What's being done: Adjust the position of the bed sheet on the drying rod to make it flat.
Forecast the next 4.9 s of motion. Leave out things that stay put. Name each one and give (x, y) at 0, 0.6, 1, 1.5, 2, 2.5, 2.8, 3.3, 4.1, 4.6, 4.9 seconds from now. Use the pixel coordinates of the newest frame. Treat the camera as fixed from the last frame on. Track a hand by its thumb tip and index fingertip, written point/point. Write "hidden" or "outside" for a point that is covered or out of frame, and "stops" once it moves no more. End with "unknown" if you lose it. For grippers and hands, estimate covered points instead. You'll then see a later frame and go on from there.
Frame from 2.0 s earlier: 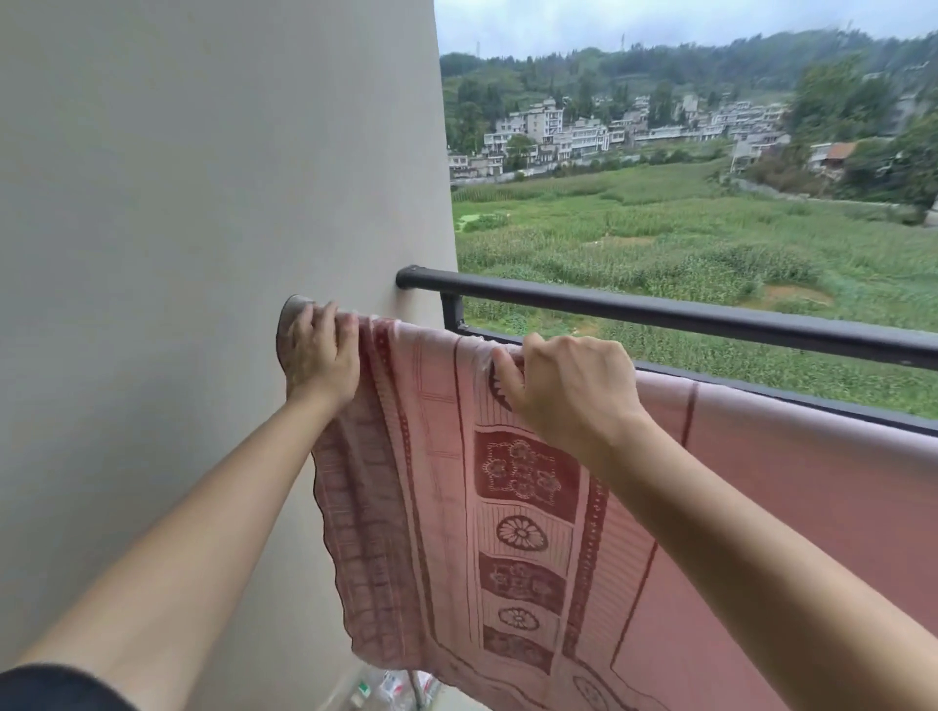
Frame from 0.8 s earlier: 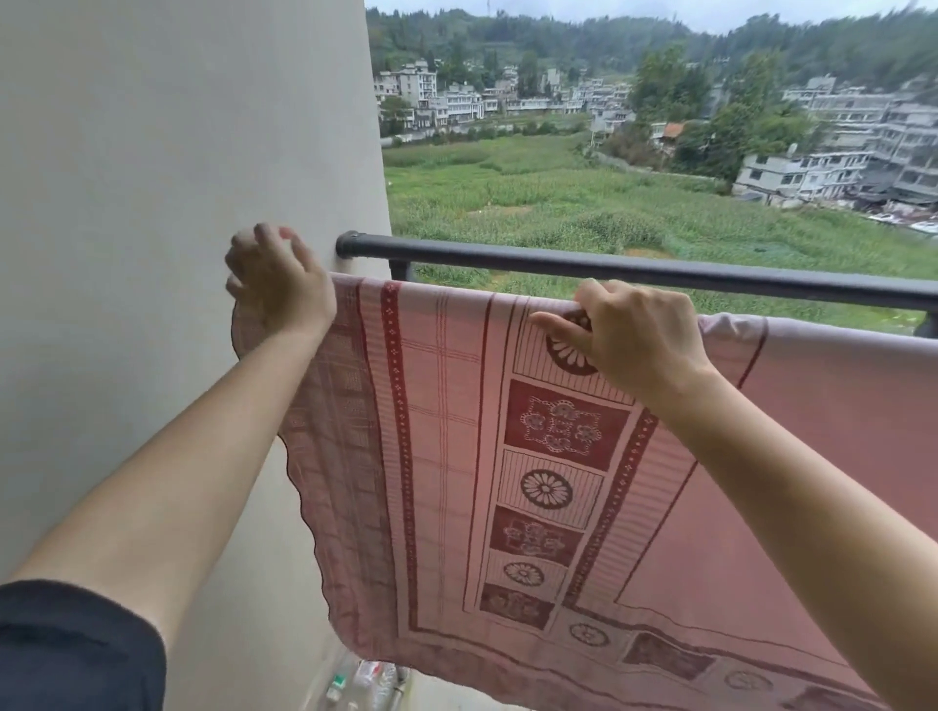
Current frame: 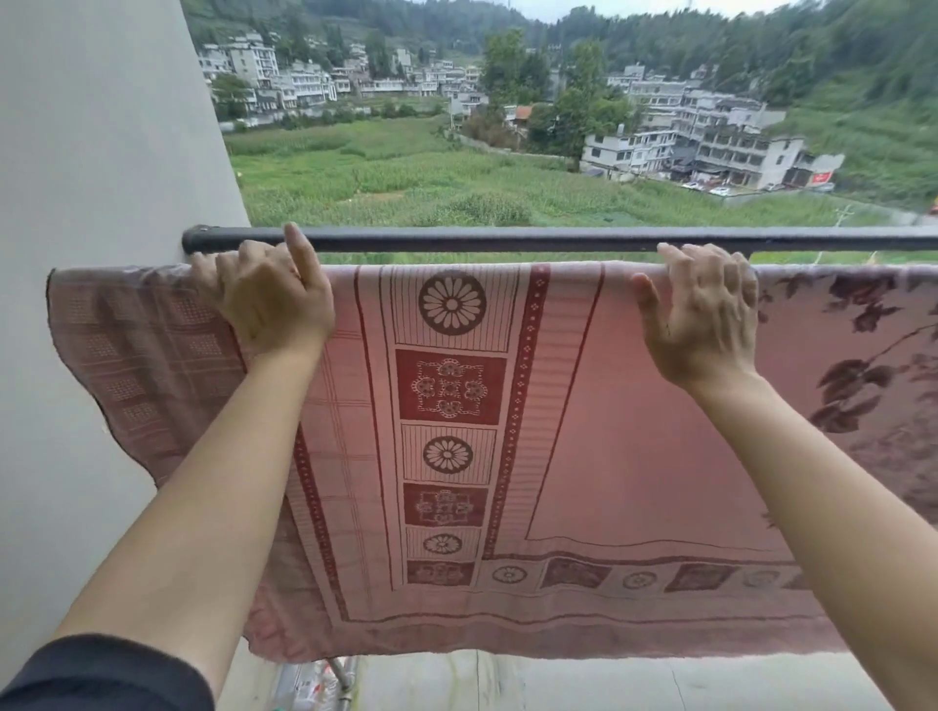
pink patterned bed sheet: (616, 462) (765, 457) outside (799, 376) (799, 376) (799, 376) (799, 376) (799, 376) (799, 376) outside outside
left hand: (289, 230)/(285, 274) (641, 299)/(598, 257) (928, 322)/(863, 269) outside outside outside outside outside outside outside outside
right hand: (642, 276)/(668, 245) (875, 333)/(922, 268) outside outside outside outside outside outside outside outside outside

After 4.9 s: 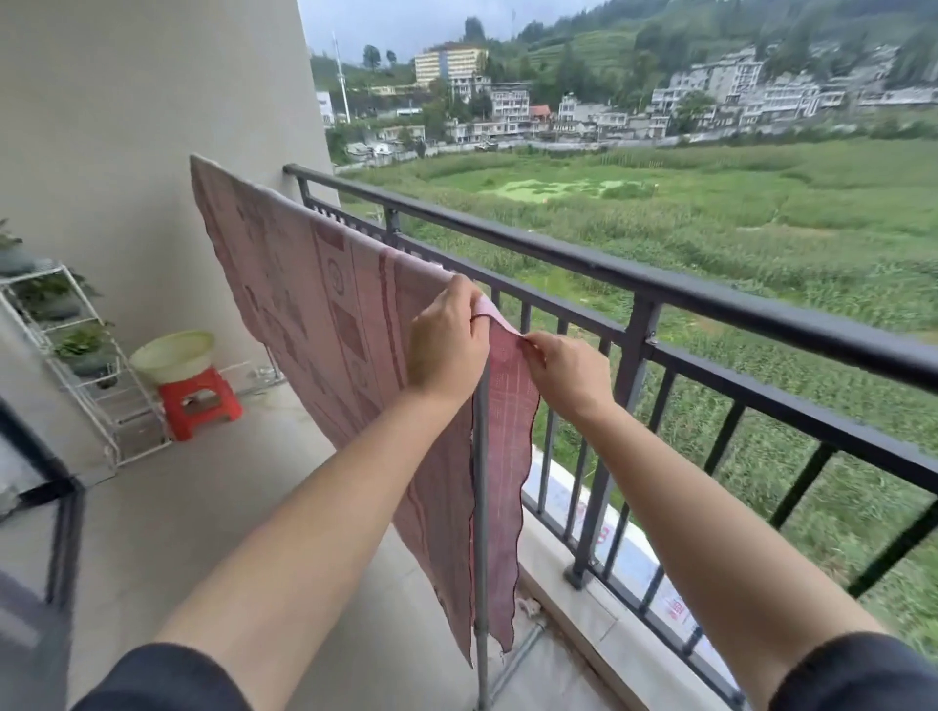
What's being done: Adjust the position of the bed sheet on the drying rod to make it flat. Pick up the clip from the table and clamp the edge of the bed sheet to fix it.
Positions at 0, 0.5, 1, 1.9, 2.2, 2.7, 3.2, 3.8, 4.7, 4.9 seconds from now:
pink patterned bed sheet: (344, 337) (340, 328) (311, 327) (470, 565) (470, 565) (470, 565) (470, 565) (373, 354) stops
light gray plastic clip: outside outside outside outside outside outside outside (637, 625) (563, 476) (556, 463)
left hand: (473, 301)/(472, 301) (516, 321)/(493, 283) (508, 278)/(500, 309) outside outside outside outside (506, 572)/(487, 558) (476, 460)/(472, 473) (477, 471)/(470, 464)
right hand: (523, 336)/(523, 342) (505, 366)/(506, 376) (569, 415)/(569, 418) outside unknown

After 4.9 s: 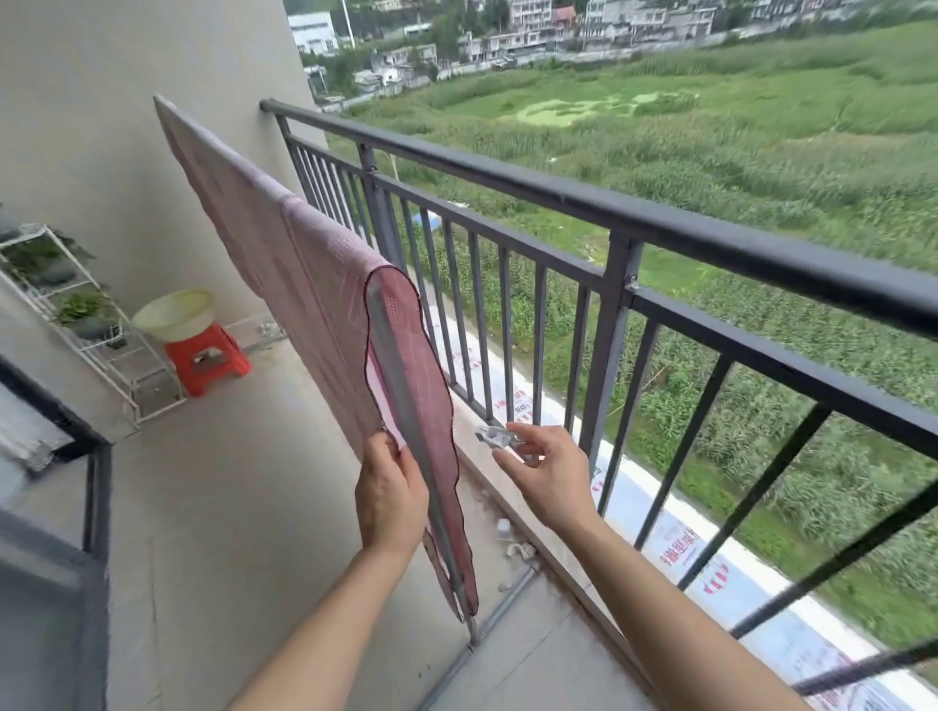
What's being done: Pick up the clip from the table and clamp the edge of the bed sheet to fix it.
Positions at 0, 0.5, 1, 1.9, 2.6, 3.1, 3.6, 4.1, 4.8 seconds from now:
pink patterned bed sheet: (322, 308) (329, 323) (315, 307) (322, 309) (319, 309) (317, 312) (473, 619) stops
light gray plastic clip: (498, 437) (470, 387) (442, 390) (440, 396) (421, 385) stops
left hand: (404, 450)/(394, 443) (415, 451)/(425, 445) (417, 427)/(395, 431) (426, 425)/(422, 441) (429, 440)/(426, 444) (423, 469)/(419, 456) (545, 657)/(560, 601) outside outside
right hand: (497, 448)/(508, 425) (462, 398)/(479, 374) (449, 404)/(463, 374) (457, 410)/(471, 392) (424, 401)/(444, 375) (489, 423)/(503, 399) outside outside outside

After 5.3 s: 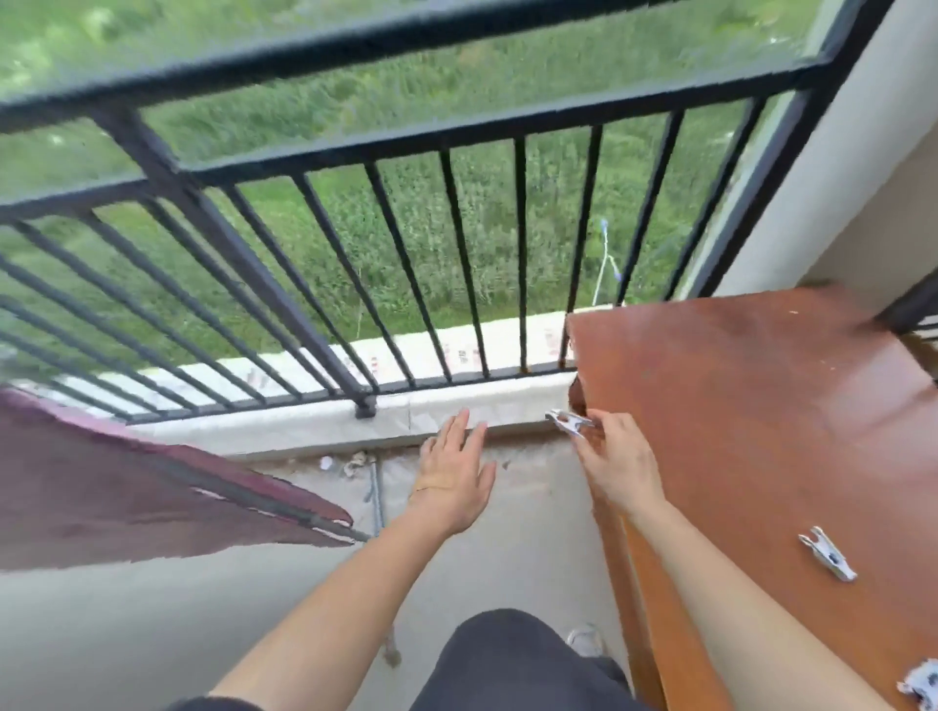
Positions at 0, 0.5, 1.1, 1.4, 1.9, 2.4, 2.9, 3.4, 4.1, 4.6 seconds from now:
pink patterned bed sheet: (117, 491) outside outside outside outside (30, 466) (76, 474) (90, 471) (487, 577) (487, 577)
light gray plastic clip: (570, 422) (300, 420) (280, 398) (270, 410) (273, 418) (284, 416) (266, 485) (248, 477) (245, 492) (245, 492)
left hand: (489, 456)/(478, 416) (235, 503)/(208, 502) (179, 486)/(178, 492) (205, 479)/(200, 477) (249, 446)/(201, 525) (273, 506)/(283, 507) (272, 518)/(279, 514) (268, 499)/(283, 518) (277, 511)/(263, 515) (370, 464)/(356, 432)
right hand: (578, 441)/(587, 419) (310, 429)/(316, 413) (290, 401)/(292, 390) (277, 413)/(277, 405) (283, 421)/(282, 411) (291, 421)/(294, 410) (282, 478)/(280, 473) (258, 473)/(267, 470) (312, 442)/(310, 425) (453, 431)/(468, 400)

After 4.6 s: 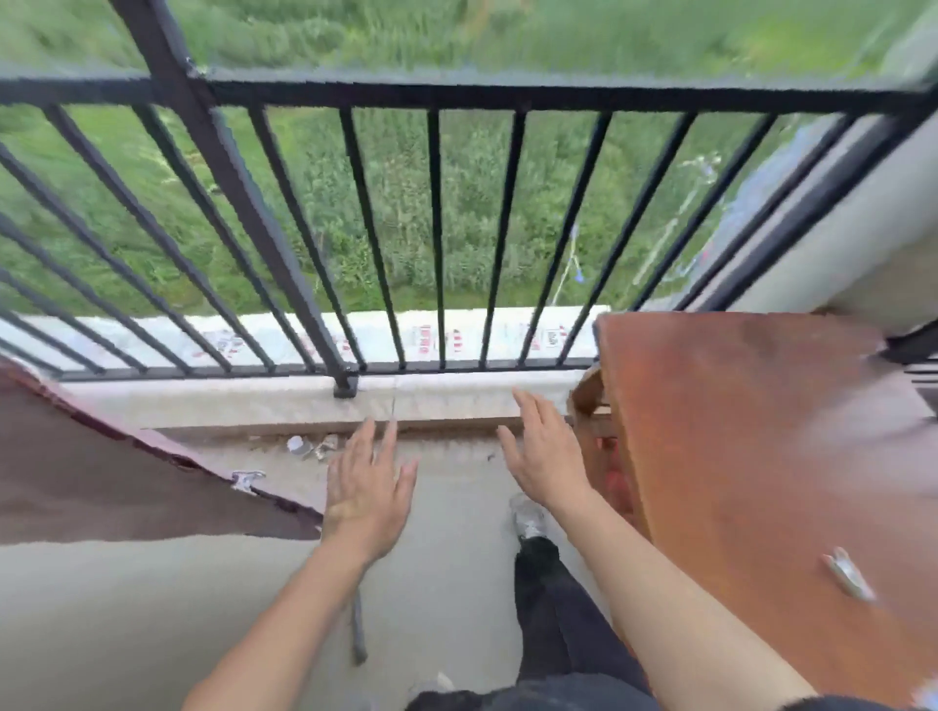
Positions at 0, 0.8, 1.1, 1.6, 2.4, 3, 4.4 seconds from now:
light gray plastic clip: hidden outside outside (774, 581) outside outside outside
left hand: (409, 460)/(390, 420) (805, 693)/(789, 629) (756, 699)/(725, 646) (686, 580)/(657, 531) outside outside unknown
right hand: (503, 429)/(518, 395) outside outside/(919, 701) (773, 620)/(758, 616) outside outside outside

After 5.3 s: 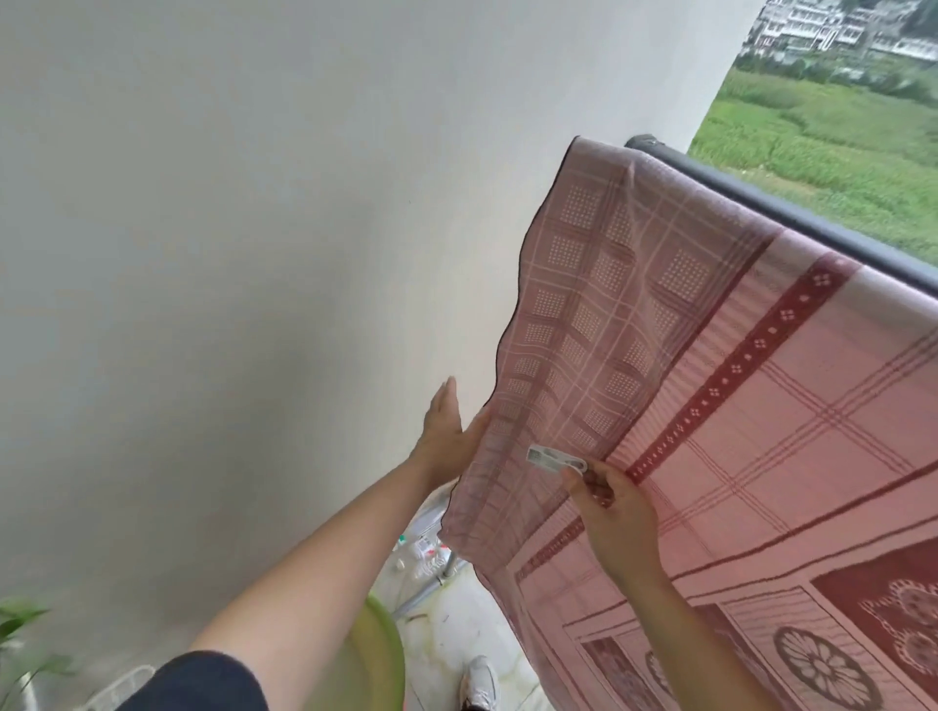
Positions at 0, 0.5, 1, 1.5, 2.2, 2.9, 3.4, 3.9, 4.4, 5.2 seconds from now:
pink patterned bed sheet: (718, 425) (714, 410) (703, 415) (707, 417) (710, 413) (691, 439) (675, 437) (673, 433) (671, 434) (667, 425)
light gray plastic clip: (555, 460) (566, 432) (556, 429) (551, 424) (558, 414) (459, 222) (500, 284) (494, 283) (494, 287) (504, 280)
left hand: (497, 406)/(449, 377) (514, 378)/(526, 383) (507, 382)/(530, 389) (491, 361)/(497, 375) (514, 349)/(530, 357) (511, 332)/(529, 340) (506, 336)/(522, 340) (508, 336)/(523, 343) (509, 335)/(525, 344) (517, 322)/(528, 324)
right hand: (568, 471)/(572, 458) (578, 438)/(581, 432) (568, 436)/(572, 427) (564, 431)/(570, 421) (572, 420)/(572, 411) (468, 208)/(475, 182) (480, 275)/(472, 264) (475, 268)/(471, 271) (468, 280)/(470, 267) (471, 274)/(471, 254)

